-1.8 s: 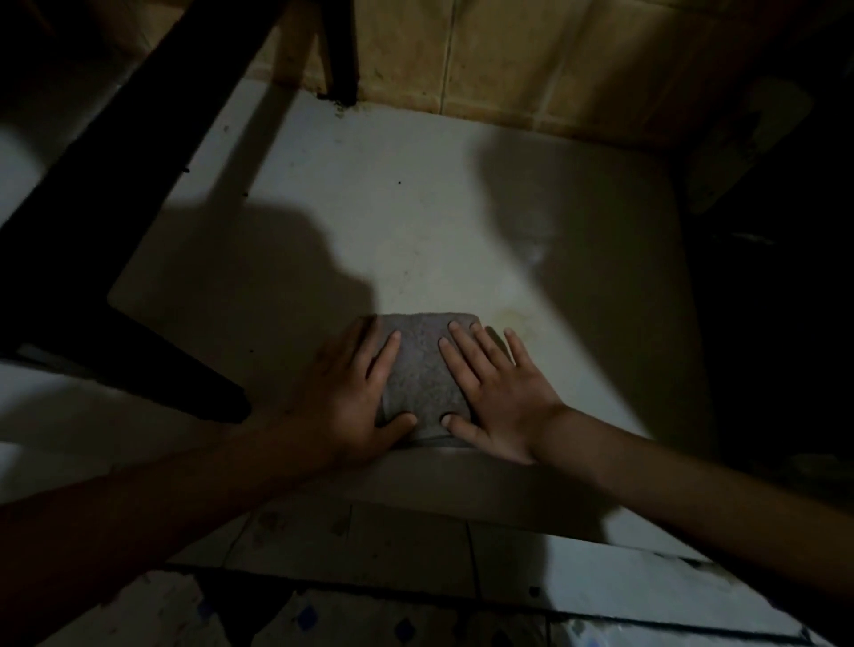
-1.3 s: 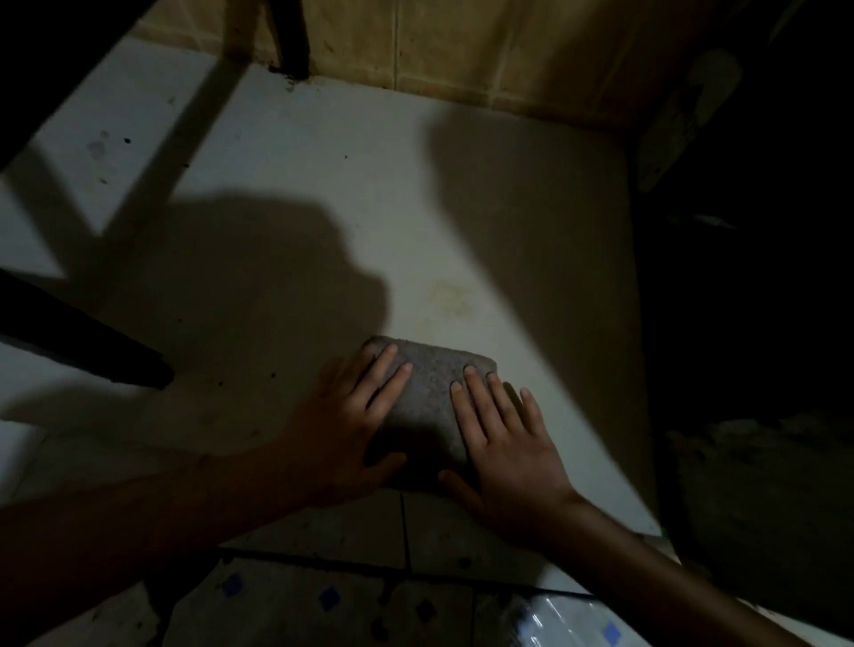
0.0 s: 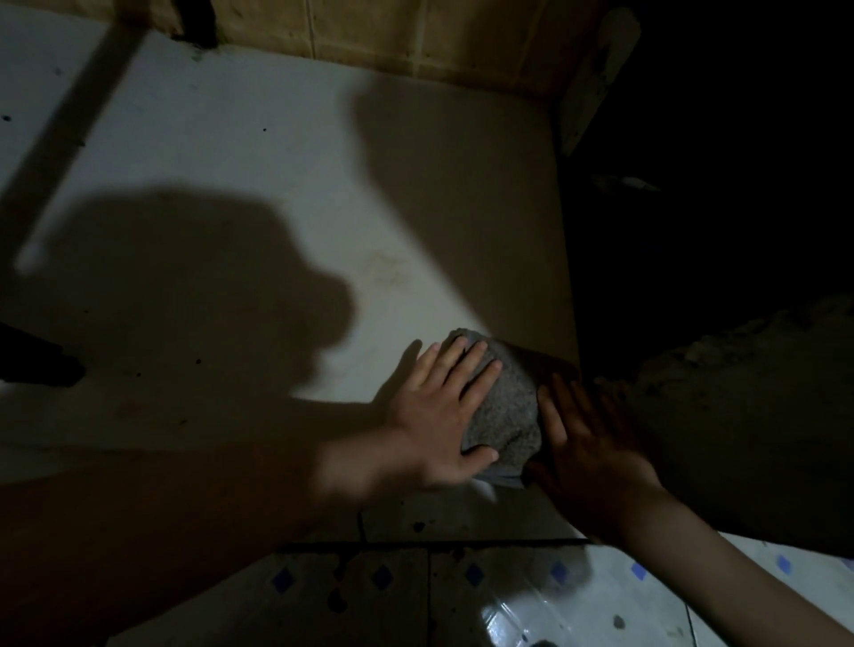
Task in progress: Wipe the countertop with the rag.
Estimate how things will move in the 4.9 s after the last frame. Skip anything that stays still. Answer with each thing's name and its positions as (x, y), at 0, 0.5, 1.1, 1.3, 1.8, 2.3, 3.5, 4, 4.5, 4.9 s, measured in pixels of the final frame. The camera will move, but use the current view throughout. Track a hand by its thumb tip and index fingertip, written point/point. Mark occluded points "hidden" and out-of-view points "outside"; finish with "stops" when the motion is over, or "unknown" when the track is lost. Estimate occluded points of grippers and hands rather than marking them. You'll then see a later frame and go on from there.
folded gray rag: (507, 407) (500, 413) (502, 411) (488, 401) (377, 329) (369, 386) hidden hidden hidden hidden
left hand: (505, 436)/(505, 343) (477, 402)/(465, 333) (499, 408)/(506, 364) (486, 393)/(488, 347) (372, 325)/(364, 296) (307, 386)/(303, 311) unknown
right hand: (517, 448)/(554, 413) (544, 431)/(569, 373) (510, 426)/(519, 371) (507, 427)/(512, 378) (405, 357)/(407, 320) (416, 422)/(418, 347) unknown

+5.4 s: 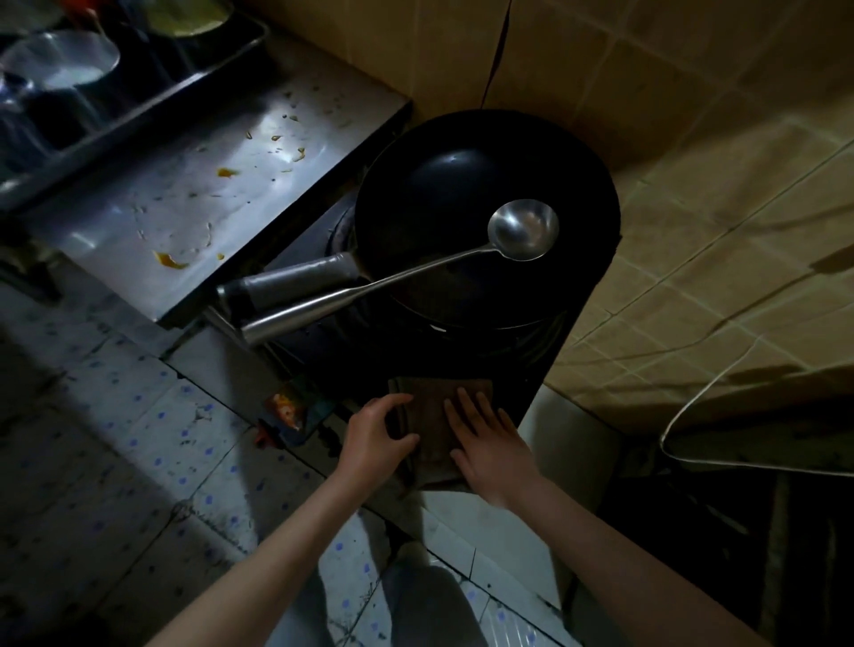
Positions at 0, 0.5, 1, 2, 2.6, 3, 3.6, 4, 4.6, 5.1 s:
folded gray rag: (438, 427) (358, 406) (312, 379) (255, 272) (198, 256) (163, 250) (166, 253) (163, 247) (129, 233) (126, 234)
left hand: (419, 434)/(412, 392) (334, 404)/(339, 364) (289, 378)/(283, 356) (228, 266)/(249, 235) (168, 244)/(192, 212) (129, 239)/(147, 207) (145, 264)/(170, 223) (148, 254)/(156, 204) (115, 237)/(118, 189) (108, 251)/(110, 207)
right hand: (452, 445)/(448, 395) (369, 419)/(379, 371) (323, 390)/(335, 338) (238, 281)/(284, 255) (194, 267)/(230, 235) (170, 265)/(201, 227) (168, 275)/(202, 235) (164, 265)/(195, 223) (131, 255)/(153, 209) (133, 258)/(161, 213)

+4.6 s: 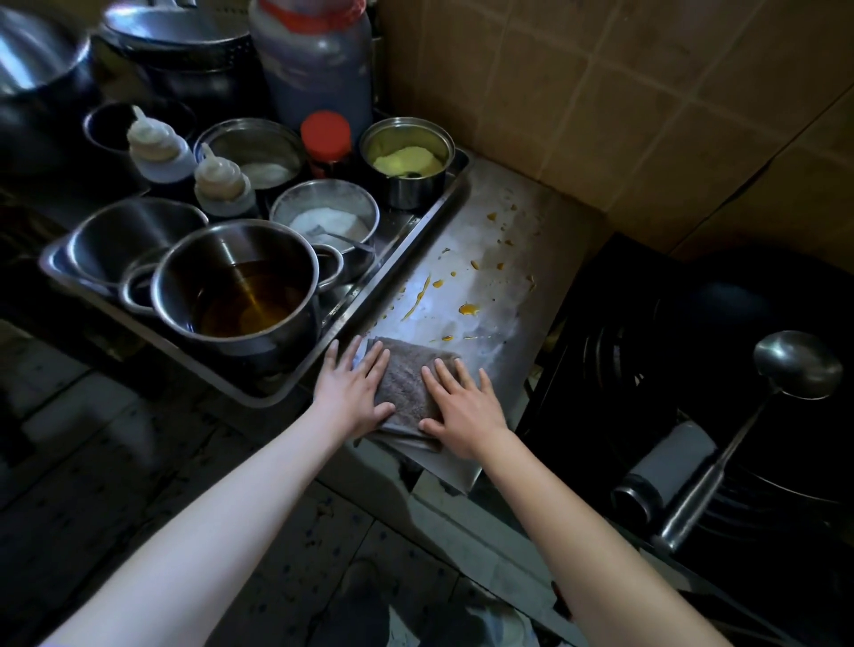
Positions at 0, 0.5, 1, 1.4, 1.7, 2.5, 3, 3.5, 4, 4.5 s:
folded gray rag: (407, 390) (408, 392) (403, 379) (396, 364) (399, 351) (412, 332) (412, 338) (416, 334) (450, 288) (459, 278)
left hand: (397, 396)/(386, 341) (398, 414)/(388, 364) (398, 404)/(376, 357) (392, 384)/(364, 343) (398, 370)/(371, 327) (407, 353)/(389, 308) (402, 357)/(395, 313) (410, 351)/(395, 300) (445, 301)/(427, 259) (451, 296)/(439, 253)
right hand: (418, 415)/(424, 360) (421, 419)/(432, 364) (415, 400)/(414, 344) (407, 377)/(394, 325) (411, 361)/(397, 310) (421, 348)/(418, 298) (424, 359)/(435, 310) (427, 340)/(436, 300) (460, 295)/(464, 257) (467, 293)/(476, 256)

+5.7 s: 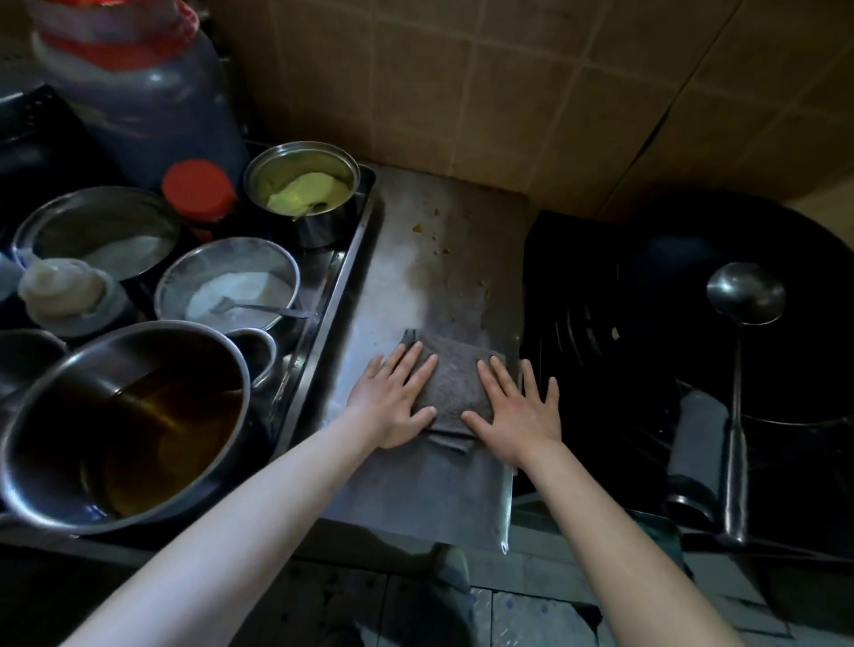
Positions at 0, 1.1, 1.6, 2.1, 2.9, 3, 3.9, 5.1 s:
folded gray rag: (455, 386) (473, 313) (476, 290) (480, 265) (479, 237) (479, 238) (435, 276) (436, 214)
left hand: (436, 401)/(435, 348) (458, 324)/(454, 279) (463, 302)/(458, 258) (470, 271)/(462, 233) (471, 242)/(462, 207) (470, 244)/(459, 210) (426, 288)/(406, 250) (426, 222)/(411, 189)
right hand: (462, 406)/(482, 356) (478, 327)/(495, 287) (482, 304)/(496, 264) (485, 275)/(499, 239) (485, 249)/(496, 215) (485, 251)/(496, 215) (447, 290)/(449, 245) (447, 219)/(452, 187)

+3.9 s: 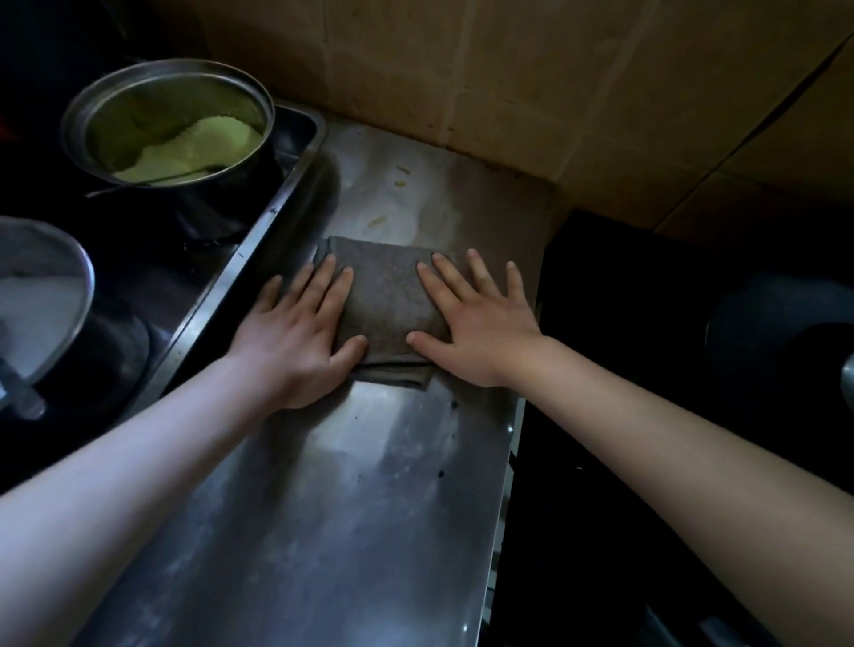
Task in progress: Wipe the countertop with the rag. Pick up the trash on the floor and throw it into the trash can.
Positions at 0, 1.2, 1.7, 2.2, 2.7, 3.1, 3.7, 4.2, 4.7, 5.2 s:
folded gray rag: (387, 307) (410, 201) (454, 200) (471, 227) (456, 272) (421, 329) (349, 481) (310, 551) (297, 591) (297, 591)
left hand: (365, 328)/(347, 257) (393, 212)/(377, 159) (435, 212)/(426, 158) (455, 242)/(447, 184) (439, 289)/(431, 223) (404, 346)/(399, 270) (330, 501)/(330, 396) (280, 585)/(293, 463) (275, 642)/(318, 509) outside
right hand: (406, 329)/(420, 255) (426, 210)/(442, 161) (468, 217)/(490, 169) (484, 251)/(511, 203) (470, 296)/(501, 242) (438, 354)/(475, 292) (376, 510)/(431, 423) (343, 591)/(412, 491) outside/(481, 644) outside

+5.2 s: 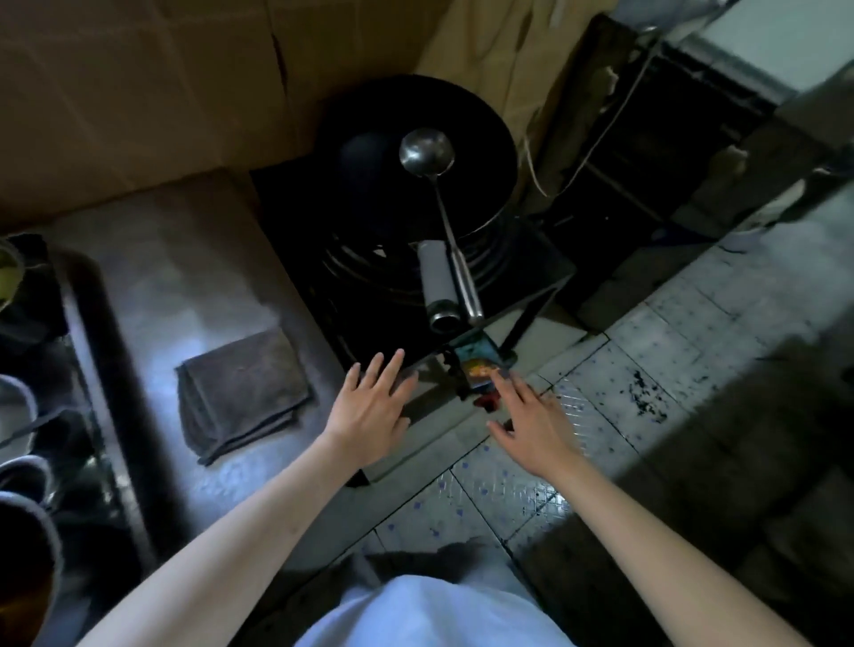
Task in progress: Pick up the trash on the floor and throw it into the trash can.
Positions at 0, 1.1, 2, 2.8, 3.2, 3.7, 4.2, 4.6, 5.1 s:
left hand: (412, 410)/(418, 363) (709, 360)/(722, 331) (677, 368)/(682, 356) (633, 390)/(637, 390) (634, 390)/(650, 384) (634, 390)/(649, 382) (635, 398)/(645, 389) (627, 390)/(640, 386) (625, 391)/(636, 377)
right hand: (484, 414)/(497, 363) (767, 400)/(796, 381) (706, 387)/(718, 383) (641, 412)/(649, 397) (638, 411)/(641, 399) (659, 412)/(656, 411) (654, 417)/(654, 413) (653, 412)/(653, 406) (644, 409)/(646, 407)

